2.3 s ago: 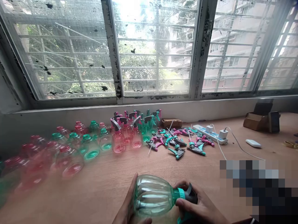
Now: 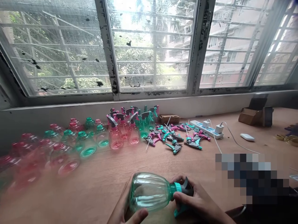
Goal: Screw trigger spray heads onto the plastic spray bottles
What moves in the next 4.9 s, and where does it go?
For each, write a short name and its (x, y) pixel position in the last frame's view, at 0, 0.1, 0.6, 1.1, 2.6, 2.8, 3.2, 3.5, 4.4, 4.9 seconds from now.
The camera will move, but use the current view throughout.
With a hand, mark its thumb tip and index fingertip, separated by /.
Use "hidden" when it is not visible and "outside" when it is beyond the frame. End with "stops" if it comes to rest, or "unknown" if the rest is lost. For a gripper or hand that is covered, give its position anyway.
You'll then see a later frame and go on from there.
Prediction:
green translucent bottle: (150, 192) (151, 191) (151, 191) (151, 191) (154, 190) (155, 187) (154, 187) (154, 189) (154, 193) (154, 195)
right hand: (173, 196)/(172, 190) (174, 194)/(172, 188) (174, 194)/(173, 188) (174, 193)/(173, 188) (176, 191)/(175, 188) (176, 188)/(176, 186) (177, 189)/(176, 187) (176, 191)/(176, 189) (177, 192)/(176, 189) (177, 193)/(177, 195)

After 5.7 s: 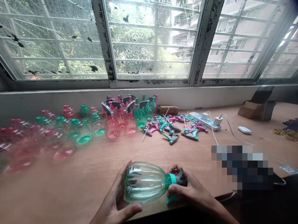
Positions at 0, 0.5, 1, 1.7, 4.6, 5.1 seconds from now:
green translucent bottle: (145, 183) (148, 193) (145, 183) (107, 153) (123, 132) (123, 132)
teal and black trigger spray head: (178, 180) (181, 180) (178, 183) (106, 132) (124, 115) (124, 115)
left hand: (138, 199)/(132, 162) (142, 213)/(132, 171) (141, 193)/(144, 178) (111, 155)/(100, 146) unknown
right hand: (168, 189)/(169, 178) (174, 183)/(172, 179) (184, 189)/(165, 169) (174, 176)/(163, 187) (258, 152)/(243, 134) (214, 168)/(188, 151)

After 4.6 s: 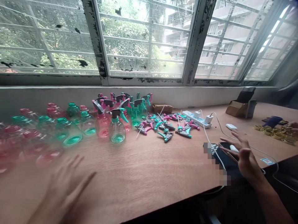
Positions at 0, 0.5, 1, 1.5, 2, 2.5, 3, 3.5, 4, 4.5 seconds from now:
pink translucent bottle: (43, 148) (43, 148) (67, 180) (105, 189) (114, 181) (119, 179) (123, 179) (127, 181) (136, 175) (135, 174)
pink and black trigger spray head: hidden hidden hidden hidden (146, 132) (189, 142) (208, 149) (165, 170) (169, 172) (170, 175)
right hand: (244, 146)/(230, 131) (207, 164)/(183, 149) (167, 169)/(164, 155) (161, 129)/(158, 123) (140, 134)/(140, 130) (203, 142)/(188, 141) (226, 147)/(214, 144) (164, 175)/(165, 171) (160, 176)/(160, 170) (159, 180)/(160, 175)

